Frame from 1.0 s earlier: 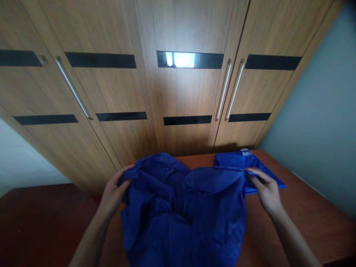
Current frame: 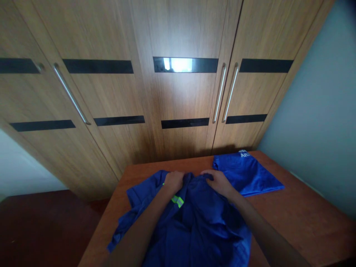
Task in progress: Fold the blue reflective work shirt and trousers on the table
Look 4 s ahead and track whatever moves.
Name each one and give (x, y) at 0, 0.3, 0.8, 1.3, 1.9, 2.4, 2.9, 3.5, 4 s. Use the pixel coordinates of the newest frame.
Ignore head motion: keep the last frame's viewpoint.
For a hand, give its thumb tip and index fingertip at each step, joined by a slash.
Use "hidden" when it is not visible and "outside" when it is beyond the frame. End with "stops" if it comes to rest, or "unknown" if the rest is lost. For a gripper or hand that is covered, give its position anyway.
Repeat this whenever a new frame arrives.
blue work shirt with reflective stripes: (189, 222) (190, 228) (193, 227) (194, 225) (195, 228) (193, 220) (190, 196) (193, 203) (192, 206)
left hand: (182, 178)/(185, 178) (183, 180)/(178, 184) (188, 186)/(187, 178) (171, 162)/(169, 159) (162, 186)/(162, 185) (150, 169)/(149, 165) (162, 113)/(166, 113) (180, 144)/(175, 129) (133, 214)/(133, 208)
right hand: (206, 178)/(199, 175) (233, 184)/(225, 181) (216, 185)/(215, 183) (215, 178)/(212, 175) (214, 184)/(217, 185) (214, 163)/(210, 157) (212, 117)/(211, 114) (196, 141)/(195, 129) (245, 191)/(244, 186)

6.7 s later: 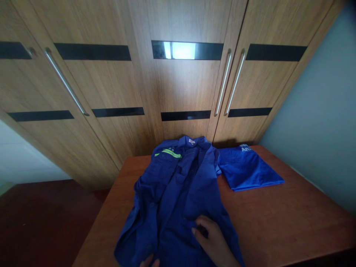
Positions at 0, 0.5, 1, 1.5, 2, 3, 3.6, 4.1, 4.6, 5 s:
right hand: (195, 230)/(197, 235) (195, 231)/(196, 235) (199, 219)/(202, 227) (196, 223)/(196, 229) (195, 237)/(190, 224) (199, 230)/(195, 234) (191, 228)/(194, 235) (193, 231)/(195, 237) (191, 205)/(189, 200) (199, 210)/(198, 211)

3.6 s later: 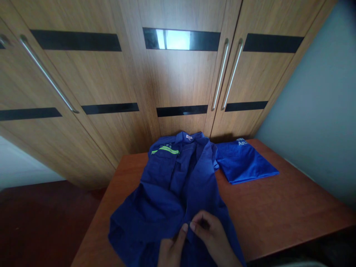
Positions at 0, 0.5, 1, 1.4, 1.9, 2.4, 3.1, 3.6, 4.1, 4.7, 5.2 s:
blue work shirt with reflective stripes: (178, 199) (178, 199) (176, 200) (178, 198) (178, 198) (179, 197) (182, 193) (182, 195) (179, 200) (182, 200) (183, 198)
left hand: (186, 225)/(187, 236) (186, 232)/(186, 230) (193, 227)/(202, 231) (171, 209)/(174, 206) (164, 213)/(172, 210) (173, 195)/(175, 198) (190, 171)/(190, 173) (145, 211)/(141, 203) unknown
right hand: (191, 223)/(194, 229) (193, 226)/(194, 232) (189, 200)/(188, 196) (198, 205)/(197, 206) (199, 206)/(200, 194) (204, 203)/(202, 201) (200, 203)/(200, 203) (200, 204)/(199, 208) (200, 207)/(201, 212) stops

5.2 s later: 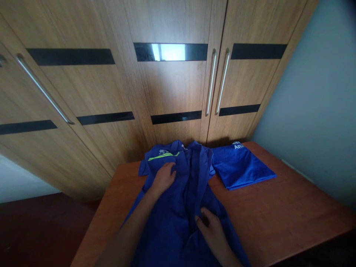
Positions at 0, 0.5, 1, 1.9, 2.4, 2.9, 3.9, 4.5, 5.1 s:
left hand: (177, 172)/(179, 166) (178, 224)/(180, 216) (182, 213)/(184, 216) (182, 218)/(187, 219) (183, 217)/(189, 220) (188, 212)/(189, 218) (184, 222)/(190, 224) (184, 194)/(186, 194) (182, 190)/(184, 189)
right hand: (196, 216)/(198, 221) (192, 214)/(192, 216) (193, 217)/(189, 219) (194, 219)/(190, 223) (192, 226)/(186, 215) (195, 215)/(190, 219) (194, 210)/(196, 218) (200, 194)/(198, 187) (190, 194)/(194, 189)

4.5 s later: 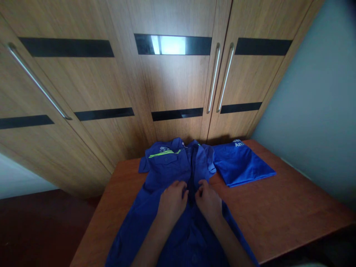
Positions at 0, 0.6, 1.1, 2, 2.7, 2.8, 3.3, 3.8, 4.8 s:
blue work shirt with reflective stripes: (180, 206) (182, 204) stops
left hand: (186, 192)/(188, 191) (182, 188)/(185, 186) (187, 181)/(187, 184) (187, 186)/(190, 187) (187, 183)/(187, 186) (188, 182)/(186, 186) (190, 185)/(188, 188) (191, 185)/(188, 188) (180, 188)/(183, 185)
right hand: (201, 192)/(199, 184) (191, 191)/(195, 187) (200, 186)/(198, 182) (193, 190)/(192, 185) (188, 193)/(187, 183) (188, 193)/(186, 183) (193, 186)/(190, 186) (194, 185)/(194, 188) (202, 192)/(198, 188)

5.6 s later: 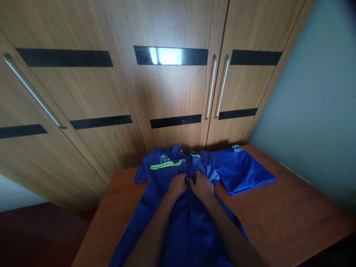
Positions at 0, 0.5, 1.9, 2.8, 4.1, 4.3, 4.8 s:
left hand: (187, 182)/(189, 182) (185, 170)/(184, 171) (185, 180)/(187, 180) (184, 177)/(186, 178) (182, 169)/(184, 166) (186, 165)/(186, 163) (187, 170)/(185, 171)
right hand: (191, 179)/(195, 175) (195, 182)/(193, 177) (188, 189)/(187, 179) (189, 175)/(187, 178) (199, 172)/(197, 167) (198, 173)/(196, 164) (198, 166)/(197, 167)

